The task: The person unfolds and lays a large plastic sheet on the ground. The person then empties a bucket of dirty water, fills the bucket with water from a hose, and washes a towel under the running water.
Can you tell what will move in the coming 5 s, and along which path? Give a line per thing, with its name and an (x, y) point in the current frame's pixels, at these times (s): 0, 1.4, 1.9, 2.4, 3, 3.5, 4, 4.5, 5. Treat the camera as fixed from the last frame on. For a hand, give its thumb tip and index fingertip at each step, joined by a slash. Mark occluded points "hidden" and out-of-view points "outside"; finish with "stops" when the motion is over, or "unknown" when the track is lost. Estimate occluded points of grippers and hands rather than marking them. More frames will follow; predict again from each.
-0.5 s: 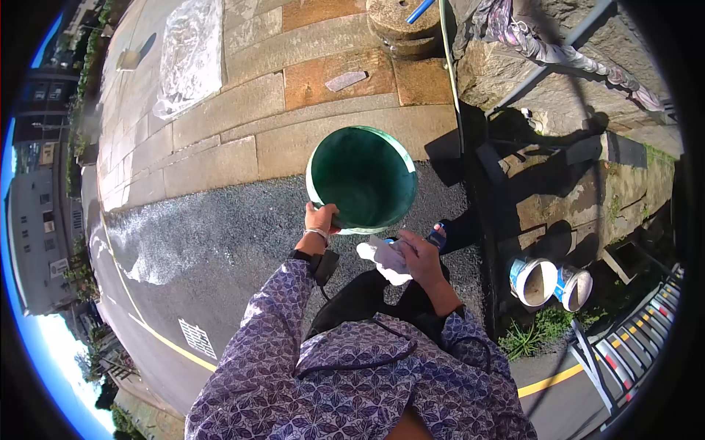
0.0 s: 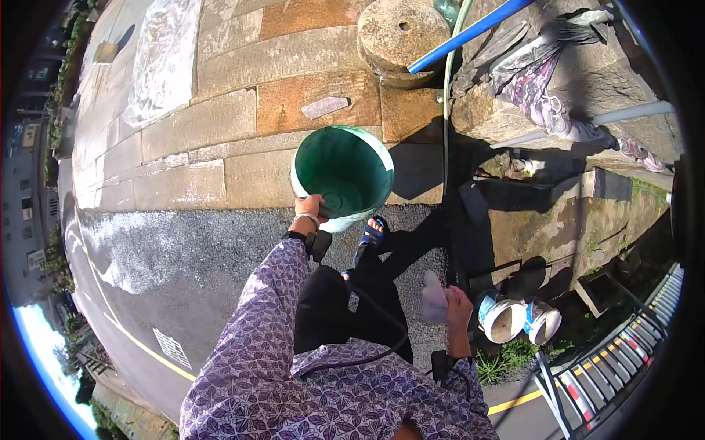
green plastic bucket: (343, 176) (341, 119) (341, 119) (341, 119) (341, 119) (341, 119) (341, 119) (340, 113) (339, 112)
small pink and white towel: (435, 298) (260, 162) (186, 252) (208, 269) (177, 245) (222, 160) (257, 137) (320, 129) (326, 161)
left hand: (321, 196)/(309, 195) (268, 167)/(269, 156) (189, 246)/(184, 247) (206, 259)/(205, 261) (177, 239)/(175, 236) (204, 143)/(218, 149) (261, 117)/(267, 117) (333, 111)/(327, 115) (337, 141)/(330, 150)
right hand: (448, 290)/(449, 285) (378, 106)/(386, 100) unknown

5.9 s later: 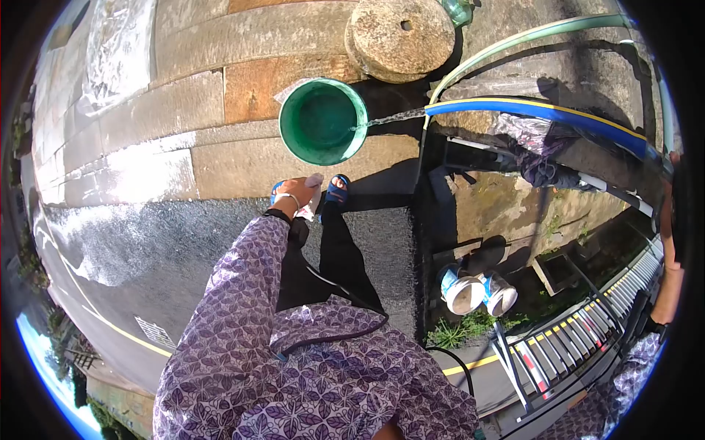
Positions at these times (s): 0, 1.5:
small pink and white towel: (310, 196) (391, 146)
left hand: (315, 180)/(306, 182) (327, 164)/(320, 168)

